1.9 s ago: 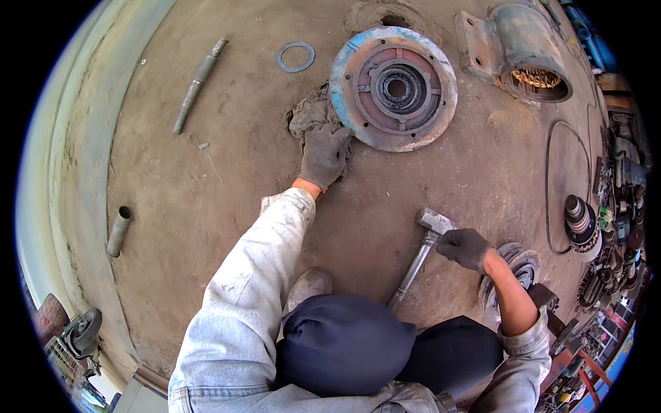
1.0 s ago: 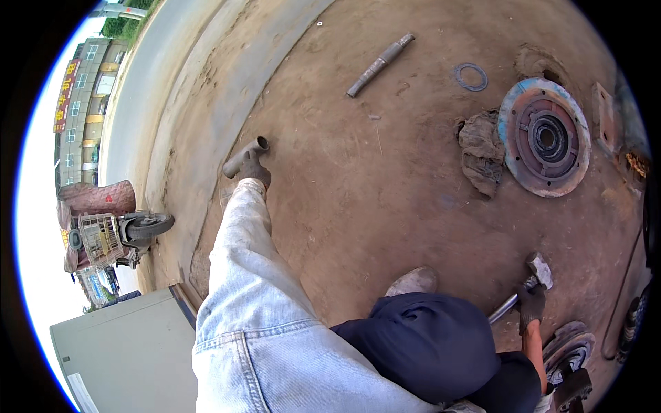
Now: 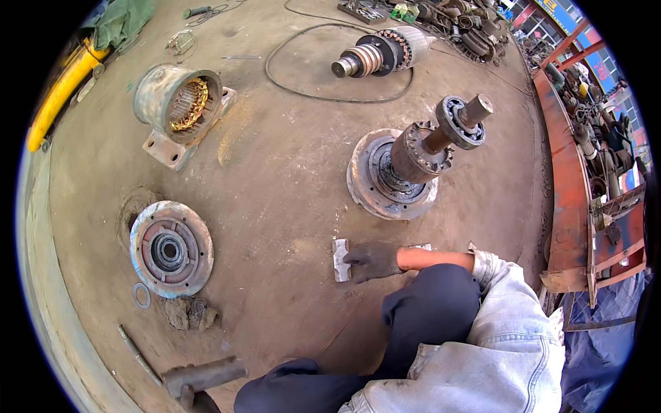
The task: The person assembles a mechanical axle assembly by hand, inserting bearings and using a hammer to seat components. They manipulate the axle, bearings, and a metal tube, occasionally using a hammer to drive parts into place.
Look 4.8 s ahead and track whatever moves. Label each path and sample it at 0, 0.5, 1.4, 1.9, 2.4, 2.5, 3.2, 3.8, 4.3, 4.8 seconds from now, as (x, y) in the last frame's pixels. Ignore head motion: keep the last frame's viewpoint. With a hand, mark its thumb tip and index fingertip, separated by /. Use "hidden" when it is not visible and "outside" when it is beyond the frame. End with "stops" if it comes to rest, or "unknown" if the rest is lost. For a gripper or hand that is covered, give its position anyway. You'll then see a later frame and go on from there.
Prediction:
short-handled steel sledgehammer: (356, 260) (380, 254) (380, 254) (380, 254) (380, 254) (374, 256) (417, 271) (552, 185) (577, 143) (575, 77)
grey metal tube with flared end: (205, 375) (322, 275) (450, 247) (353, 206) (317, 200) (302, 186) (479, 53) (476, 87) (495, 94) (494, 83)
left hand: (187, 331)/(172, 321) (293, 273)/(291, 261) (387, 263)/(376, 235) (387, 166)/(383, 172) (320, 159)/(339, 160) (329, 149)/(333, 145) (521, 84)/(500, 50) (520, 103)/(500, 71) (527, 113)/(506, 74) (524, 110)/(503, 62)
right hand: (358, 281)/(343, 265) (384, 276)/(359, 267) (478, 233)/(471, 215) (478, 208)/(448, 184) (402, 218)/(397, 202) (394, 252)/(389, 241) (434, 285)/(427, 277) (550, 200)/(542, 190) (573, 159)/(566, 149) (586, 108)/(578, 90)

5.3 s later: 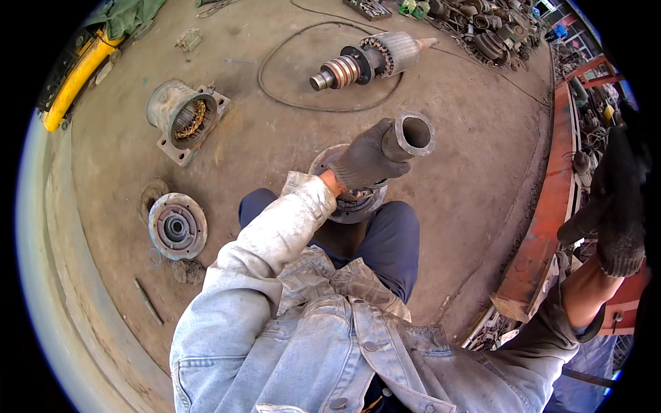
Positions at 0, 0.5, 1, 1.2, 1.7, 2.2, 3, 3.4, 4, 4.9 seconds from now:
short-handled steel sledgehammer: (514, 121) (567, 89) (486, 143) (482, 191) (461, 224) (478, 192) hidden (476, 128) (483, 182) (592, 115)
grey metal tube with flared end: (403, 142) (403, 142) (405, 137) (398, 123) (393, 128) (401, 131) (405, 145) (408, 130) (410, 126) (402, 144)
left hand: (411, 167)/(409, 128) (405, 167)/(403, 134) (413, 161)/(411, 125) (414, 149)/(407, 121) (408, 150)/(405, 125) (412, 157)/(409, 126) (412, 167)/(409, 136) (420, 156)/(415, 122) (418, 155)/(417, 119) (413, 162)/(412, 130)
right hand: (576, 152)/(579, 124) (550, 133)/(556, 105) (478, 170)/(483, 160) (468, 209)/(471, 203) (449, 239)/(451, 234) (469, 211)/(474, 202) (603, 143)/(608, 118) (483, 165)/(486, 153) (472, 208)/(477, 198) (574, 149)/(582, 125)

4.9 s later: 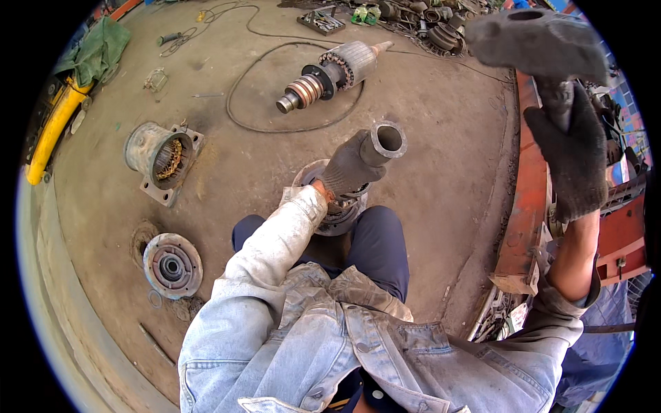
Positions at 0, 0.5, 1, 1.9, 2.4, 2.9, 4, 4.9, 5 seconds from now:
short-handled steel sledgehammer: (549, 81) (468, 88) (464, 141) (430, 206) (403, 267) (395, 285) (454, 239) (512, 103) (536, 83)
grey metal tube with flared end: (378, 148) (376, 139) (378, 136) (360, 145) (381, 155) (376, 155) (368, 154) (376, 156) (374, 155)
left hand: (391, 163)/(385, 132) (387, 164)/(381, 133) (387, 160)/(381, 130) (373, 160)/(368, 129) (399, 167)/(394, 130) (399, 165)/(394, 134) (387, 169)/(381, 154) (384, 170)/(372, 143) (383, 170)/(372, 143)
right hand: (539, 118)/(543, 92) (482, 121)/(486, 99) (471, 160)/(477, 133) (427, 217)/(430, 215) (401, 269)/(395, 269) (392, 293)/(390, 290) (442, 247)/(442, 245) (505, 150)/(508, 127) (516, 135)/(519, 114)

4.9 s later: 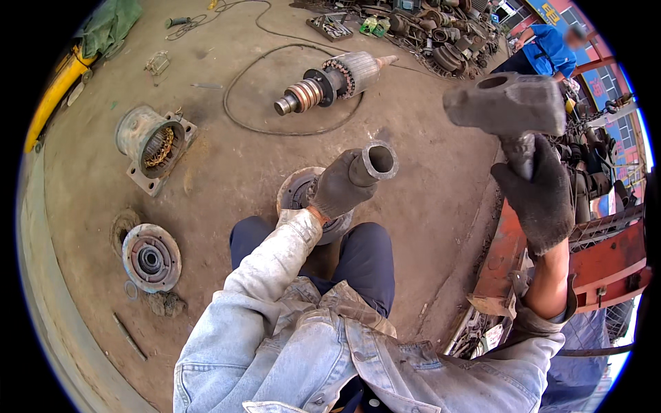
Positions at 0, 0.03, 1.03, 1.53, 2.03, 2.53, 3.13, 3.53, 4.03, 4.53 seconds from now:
short-handled steel sledgehammer: (513, 132) (538, 117) (472, 172) (434, 147) (482, 191) (428, 182) (463, 164) (400, 262) (382, 280) (375, 281)
grey metal tube with flared end: (370, 167) (368, 166) (370, 162) (368, 162) (369, 156) (362, 164) (368, 154) (274, 123) (215, 266) (218, 299)
left hand: (376, 182)/(368, 154) (376, 182)/(367, 154) (378, 180)/(370, 152) (377, 179)/(369, 149) (375, 178)/(368, 150) (368, 186)/(361, 157) (376, 178)/(368, 149) (314, 150)/(294, 114) (229, 273)/(214, 274) (238, 309)/(227, 307)
right hand: (502, 175)/(506, 154) (514, 162)/(518, 143) (472, 196)/(479, 176) (437, 173)/(442, 158) (467, 209)/(473, 204) (438, 203)/(442, 179) (444, 184)/(451, 177) (391, 269)/(395, 268) (380, 270)/(382, 264) (326, 187)/(321, 172)

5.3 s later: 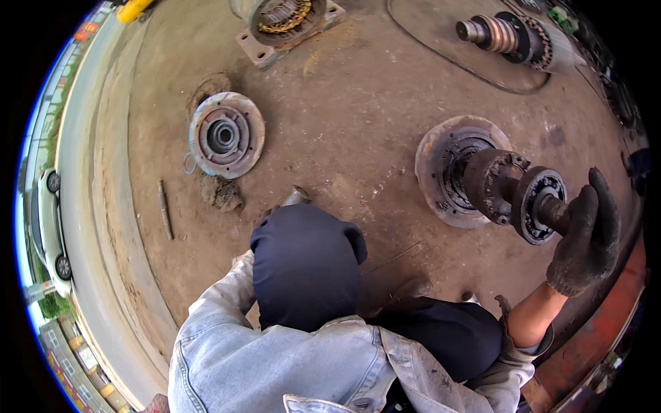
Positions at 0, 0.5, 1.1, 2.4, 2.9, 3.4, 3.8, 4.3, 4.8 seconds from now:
grey metal tube with flared end: (294, 198) (295, 203) (293, 209) (299, 214) (294, 192) (290, 196) stops
axle assembly with bearing and round flange: (496, 186) (489, 170) (502, 178) hidden (501, 144) (507, 136) (506, 151) (481, 216) (463, 198)
left hand: (299, 212)/(292, 204) (288, 202)/(283, 192) (286, 206)/(279, 193) (308, 198)/(293, 180) (323, 169)/(314, 165) (598, 198)/(575, 143) (599, 201)/(591, 162) (586, 216)/(589, 189) (549, 141)/(554, 107)
right hand: (592, 205)/(600, 187) (582, 151)/(588, 137) (597, 161)/(602, 142) unknown

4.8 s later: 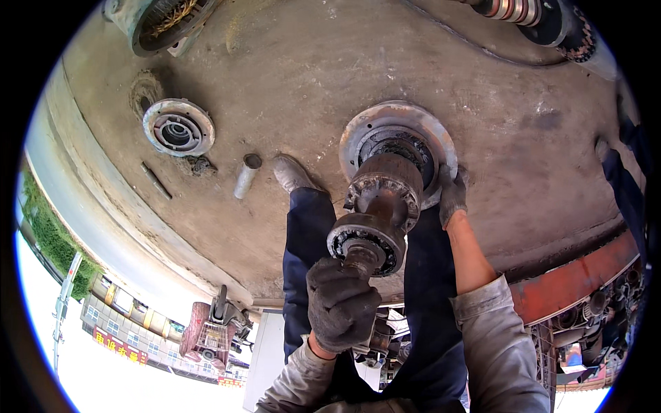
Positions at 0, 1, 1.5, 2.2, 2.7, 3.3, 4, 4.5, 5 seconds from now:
axle assembly with bearing and round flange: (385, 191) (321, 156) (318, 144) (293, 132) (260, 127) (258, 134) (322, 92) (295, 108) (283, 109)
left hand: (370, 301)/(376, 300) (197, 153)/(197, 141) (190, 112)/(194, 102) (181, 90)/(180, 84) (180, 98)/(180, 93) (186, 107)/(186, 101) (215, 75)/(217, 73) (185, 100)/(182, 98) (186, 92)/(182, 87)
right hand: (443, 164)/(444, 162) (414, 160)/(430, 161) (418, 139)/(431, 146) (390, 135)/(415, 127) (352, 154)/(385, 134) (242, 143)/(245, 109) (412, 128)/(448, 101) (372, 93)/(391, 104) (369, 125)/(383, 131)

